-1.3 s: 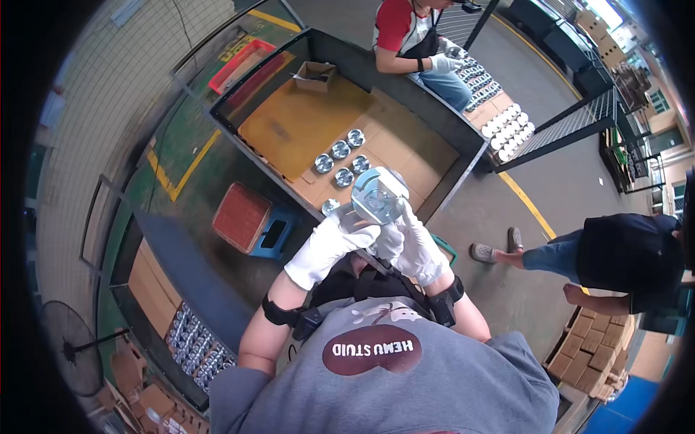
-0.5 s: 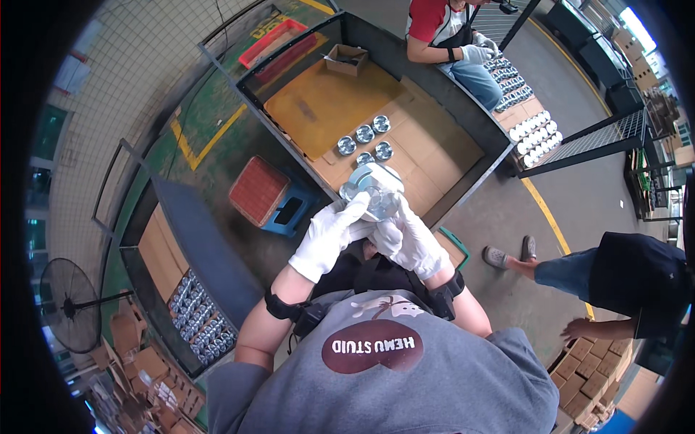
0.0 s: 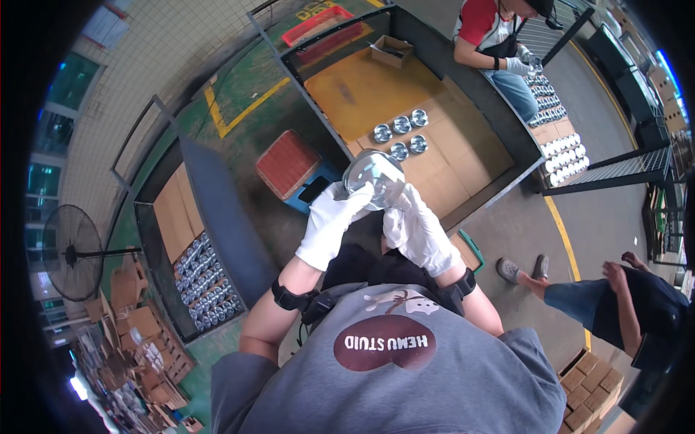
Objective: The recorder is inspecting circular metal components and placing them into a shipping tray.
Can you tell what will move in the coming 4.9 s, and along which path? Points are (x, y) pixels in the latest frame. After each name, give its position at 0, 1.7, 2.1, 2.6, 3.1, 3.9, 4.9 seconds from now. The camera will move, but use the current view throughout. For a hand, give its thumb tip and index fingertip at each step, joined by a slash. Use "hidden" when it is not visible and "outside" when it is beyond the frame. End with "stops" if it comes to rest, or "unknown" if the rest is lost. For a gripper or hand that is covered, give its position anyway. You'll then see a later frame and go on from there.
shiny metal piston: (374, 180) (419, 197) (415, 194) (403, 205) (391, 210) (394, 208) (381, 206)
left hand: (367, 191)/(364, 185) (398, 219)/(398, 172) (406, 233)/(393, 173) (413, 234)/(395, 201) (388, 244)/(365, 214) (401, 243)/(380, 215) (399, 232)/(363, 186)
right hand: (416, 190)/(386, 197) (457, 186)/(417, 182) (443, 181)/(402, 182) (406, 214)/(380, 206) (425, 186)/(383, 189) (400, 213)/(373, 208) (411, 193)/(395, 179)

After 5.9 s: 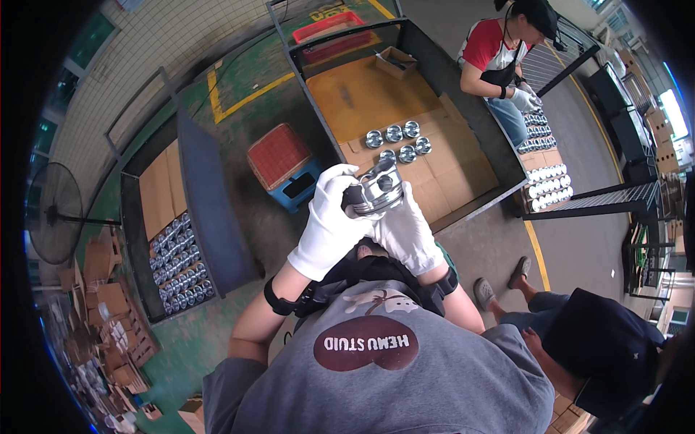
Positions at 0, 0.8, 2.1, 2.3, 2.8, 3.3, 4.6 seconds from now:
shiny metal piston: (375, 190) (405, 204) (423, 201) (450, 196) (437, 200) (471, 189) (434, 212)
left hand: (375, 216)/(357, 184) (397, 227)/(391, 197) (413, 223)/(416, 188) (428, 214)/(439, 180) (390, 211)/(392, 181) (387, 215)/(389, 186) (431, 241)/(430, 182)
right hand: (408, 182)/(368, 181) (430, 208)/(403, 196) (450, 211)/(430, 189) (446, 217)/(468, 188) (420, 215)/(457, 196) (450, 200)/(492, 190) (444, 201)/(426, 182)

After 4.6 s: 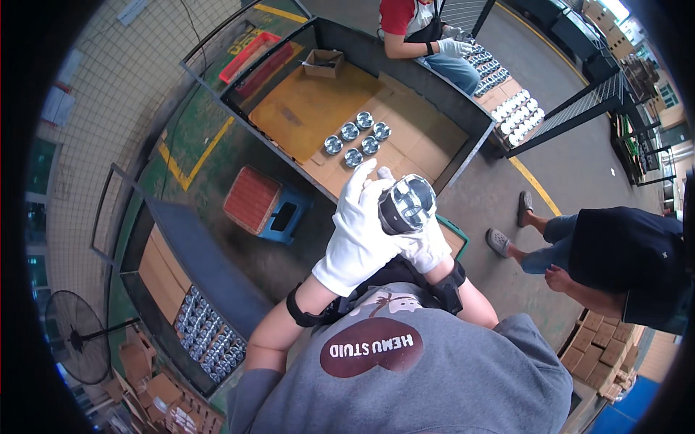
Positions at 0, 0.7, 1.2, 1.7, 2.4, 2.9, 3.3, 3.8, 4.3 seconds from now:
shiny metal piston: (407, 204) (403, 221) (346, 229) (357, 252) (354, 222) (378, 236) (347, 234) (340, 224) (329, 244)
left hand: (414, 235)/(388, 181) (400, 256)/(377, 205) (329, 272)/(282, 230) (296, 299)/(265, 281) (325, 275)/(286, 230) (332, 277)/(305, 243) (322, 282)/(275, 229) (311, 278)/(284, 226) (298, 278)/(285, 235)
right hand: (414, 187)/(389, 176) (406, 193)/(373, 187) (329, 225)/(307, 203) (327, 242)/(298, 230) (338, 232)/(312, 224) (336, 252)/(321, 240) (335, 234)/(311, 222) (325, 235)/(304, 228) (303, 257)/(304, 242)

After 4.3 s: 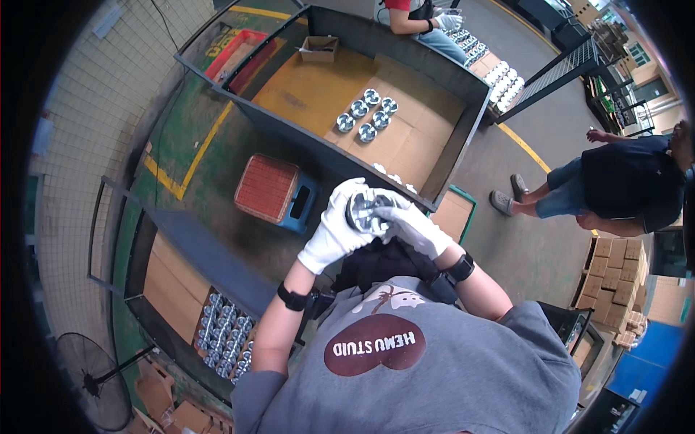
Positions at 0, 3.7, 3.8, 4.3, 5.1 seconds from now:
shiny metal piston: (370, 212) (385, 149) stops
shiny metal piston: (379, 169) (379, 169) (379, 169) (375, 174) (391, 131)
left hand: (376, 231)/(361, 186) (333, 265)/(320, 263) (335, 265)/(322, 263) (328, 273)/(317, 270) (372, 169)/(366, 149)
right hand: (378, 210)/(370, 198) (382, 181)/(386, 181) (384, 179)/(387, 180) (376, 189)/(378, 191) (409, 140)/(392, 141)

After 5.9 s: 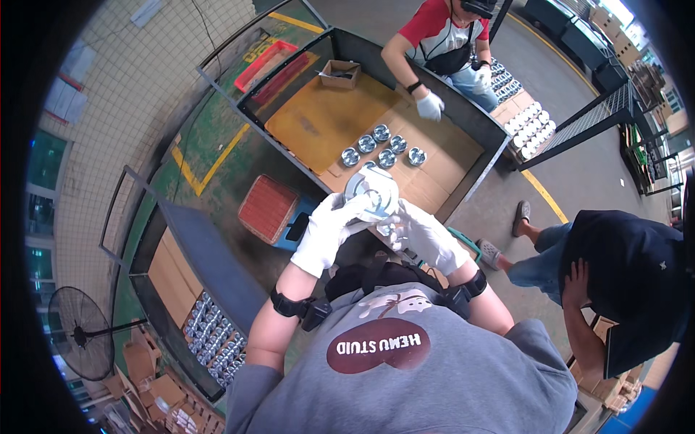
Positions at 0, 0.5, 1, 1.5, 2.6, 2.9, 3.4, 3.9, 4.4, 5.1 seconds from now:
shiny metal piston: (371, 194) (370, 199) (354, 213) (368, 207) (439, 365) (460, 409) (471, 390) (467, 335) (486, 333) (543, 347)
left hand: (359, 202)/(361, 196) (356, 209)/(355, 199) (354, 228)/(351, 211) (367, 228)/(363, 211) (421, 368)/(446, 341) (441, 407)/(467, 379) (455, 384)/(458, 370) (449, 338)/(445, 319) (467, 338)/(463, 312) (522, 344)/(516, 325)
right hand: (404, 204)/(388, 211) (403, 206)/(386, 203) (373, 220)/(364, 205) (387, 221)/(377, 206) (431, 358)/(433, 346) (452, 395)/(455, 386) (460, 382)/(460, 370) (478, 364)/(475, 354) (495, 359)/(489, 352) (554, 359)/(548, 354)

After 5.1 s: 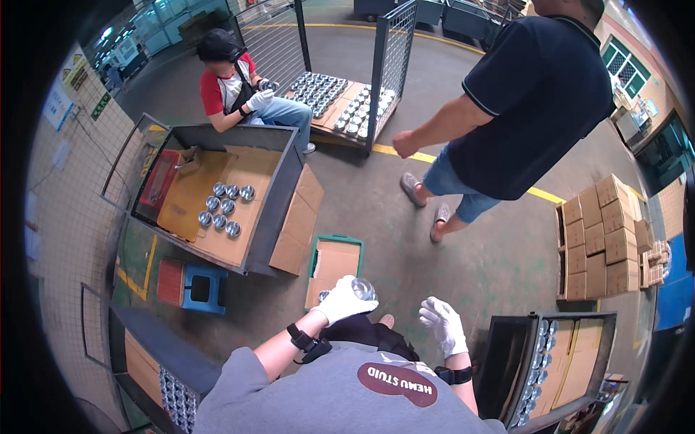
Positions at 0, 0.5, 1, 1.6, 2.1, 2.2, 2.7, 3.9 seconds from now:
shiny metal piston: (362, 291) (353, 232) (351, 105) (352, 82) (331, 99) (329, 105) (328, 113) (331, 117)
left hand: (371, 301)/(356, 285) (367, 249)/(347, 240) (360, 145)/(342, 124) (359, 113)/(339, 104) (342, 117)/(329, 117) (340, 122)/(327, 121) (339, 123)/(327, 125) (351, 154)/(350, 161)
right hand: (436, 301)/(430, 299) (445, 234)/(439, 234) (427, 152)/(422, 156) (424, 85)/(420, 87) (392, 85)/(398, 82) (391, 84)/(397, 80) (475, 108)/(475, 111) (397, 94)/(400, 95)

